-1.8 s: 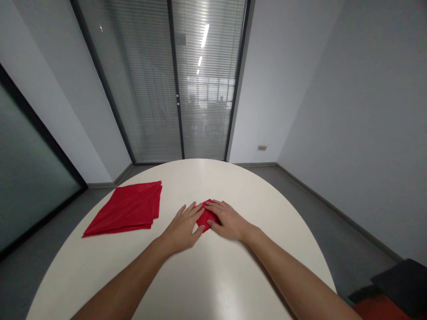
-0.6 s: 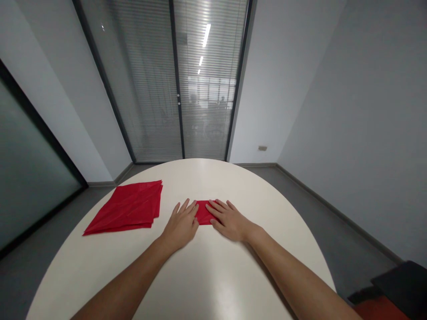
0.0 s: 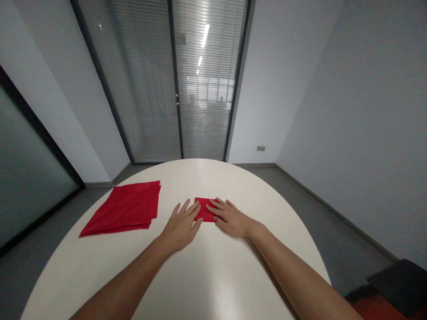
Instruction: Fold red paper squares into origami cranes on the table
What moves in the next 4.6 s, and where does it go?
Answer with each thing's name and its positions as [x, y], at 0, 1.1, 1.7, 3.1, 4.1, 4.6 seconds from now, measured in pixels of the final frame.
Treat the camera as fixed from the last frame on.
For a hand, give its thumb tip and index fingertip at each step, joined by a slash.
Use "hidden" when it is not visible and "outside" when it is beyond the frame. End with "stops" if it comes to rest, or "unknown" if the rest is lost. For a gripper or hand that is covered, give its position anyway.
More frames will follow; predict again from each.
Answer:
left hand: [201, 219]/[202, 206] [196, 217]/[199, 205] [190, 214]/[198, 211] [194, 214]/[200, 210] [201, 225]/[211, 223] [202, 223]/[209, 216]
right hand: [215, 219]/[206, 206] [216, 224]/[212, 220] [215, 220]/[209, 218] [213, 208]/[214, 210] [210, 222]/[206, 205] [208, 229]/[205, 205]

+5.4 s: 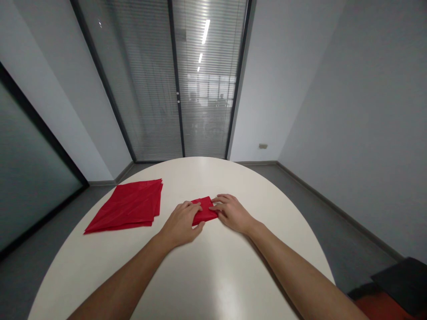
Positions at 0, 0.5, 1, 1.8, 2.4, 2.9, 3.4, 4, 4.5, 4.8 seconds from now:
left hand: [202, 222]/[204, 213] [204, 222]/[206, 211] [201, 213]/[204, 210] [196, 213]/[205, 212] [201, 216]/[208, 211] [201, 218]/[207, 211] [203, 222]/[205, 208] stops
right hand: [218, 212]/[208, 210] [211, 217]/[205, 215] [213, 212]/[209, 214] [217, 213]/[205, 212] [213, 227]/[204, 227] [218, 223]/[203, 224] [217, 226]/[208, 228] [212, 221]/[209, 214] [210, 226]/[205, 205] [209, 225]/[205, 203]

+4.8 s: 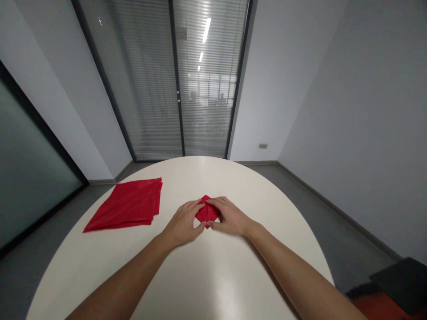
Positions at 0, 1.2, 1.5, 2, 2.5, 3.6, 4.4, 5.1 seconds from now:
left hand: [203, 222]/[206, 205] [202, 213]/[202, 198] [201, 213]/[204, 201] [199, 209]/[201, 204] [198, 210]/[199, 208] [197, 207]/[198, 209] [198, 205]/[200, 203] [197, 212]/[200, 203]
right hand: [209, 224]/[205, 202] [215, 210]/[208, 207] [218, 214]/[208, 207] [219, 209]/[214, 209] [219, 204]/[217, 205] [215, 206]/[214, 204] [216, 204]/[215, 196] [215, 207]/[212, 190]

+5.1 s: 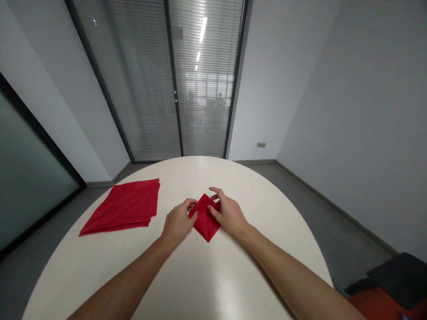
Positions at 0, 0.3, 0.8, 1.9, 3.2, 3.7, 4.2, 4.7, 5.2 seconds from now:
small folded red origami paper: [207, 218] [206, 218] [206, 215] [211, 213] [213, 220] [214, 221] [213, 226] [210, 219] [208, 220]
left hand: [194, 213]/[197, 204] [194, 211]/[196, 204] [193, 210]/[195, 200] [200, 209]/[198, 207] [201, 209]/[208, 203] [204, 212]/[210, 200] [205, 216]/[212, 203] [198, 212]/[202, 206] [197, 208]/[198, 208]
right hand: [212, 207]/[209, 190] [210, 208]/[207, 192] [216, 208]/[209, 197] [218, 200]/[215, 197] [213, 206]/[213, 188] [219, 195]/[215, 192] [217, 201]/[212, 194] [215, 201]/[214, 196] [210, 212]/[207, 204]

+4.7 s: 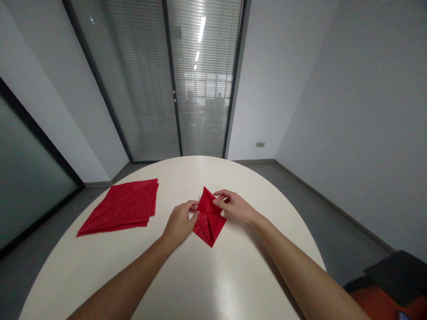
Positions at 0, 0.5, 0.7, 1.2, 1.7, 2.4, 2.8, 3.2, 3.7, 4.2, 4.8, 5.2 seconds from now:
small folded red origami paper: [209, 219] [207, 219] [208, 221] [210, 222] [206, 217] [206, 223] [204, 221] [201, 223] [202, 223] [203, 214] [203, 211] [205, 215]
left hand: [197, 212]/[201, 205] [197, 208]/[198, 207] [198, 209]/[200, 212] [201, 211]/[202, 213] [192, 205]/[192, 205] [199, 209]/[197, 212] [195, 206]/[192, 201] [190, 205]/[188, 189] [194, 212]/[198, 200] [198, 212]/[202, 207] [201, 219]/[203, 208] [206, 228]/[209, 216]
right hand: [214, 200]/[213, 196] [209, 212]/[207, 203] [207, 205]/[206, 196] [207, 201]/[207, 202] [210, 212]/[209, 196] [208, 210]/[209, 212] [209, 213]/[205, 202] [203, 223]/[200, 209] [208, 217]/[200, 214] [211, 214]/[205, 206] [208, 223]/[202, 207] [210, 219]/[205, 202]

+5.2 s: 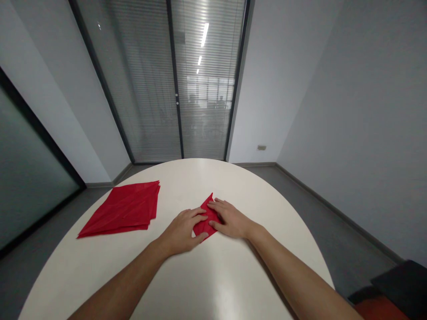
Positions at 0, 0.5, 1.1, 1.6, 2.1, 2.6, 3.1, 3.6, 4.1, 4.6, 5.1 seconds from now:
small folded red origami paper: [206, 220] [207, 225] [206, 223] [205, 220] [204, 218] [199, 211] [200, 212] [199, 214] [200, 214] [201, 215] [199, 210]
left hand: [207, 233]/[210, 220] [193, 234]/[211, 222] [192, 226]/[210, 222] [199, 225]/[208, 222] [200, 225]/[208, 219] [200, 227]/[204, 207] [202, 229]/[206, 210] [200, 226]/[205, 210] [201, 233]/[206, 213] [200, 232]/[207, 215] [199, 220]/[203, 215]
right hand: [211, 224]/[207, 206] [221, 205]/[217, 205] [223, 207]/[222, 212] [220, 211]/[221, 218] [218, 207]/[214, 206] [202, 227]/[202, 200] [207, 221]/[204, 203] [209, 213]/[203, 212] [209, 214]/[206, 217] [206, 233]/[203, 223] [207, 215]/[203, 216]

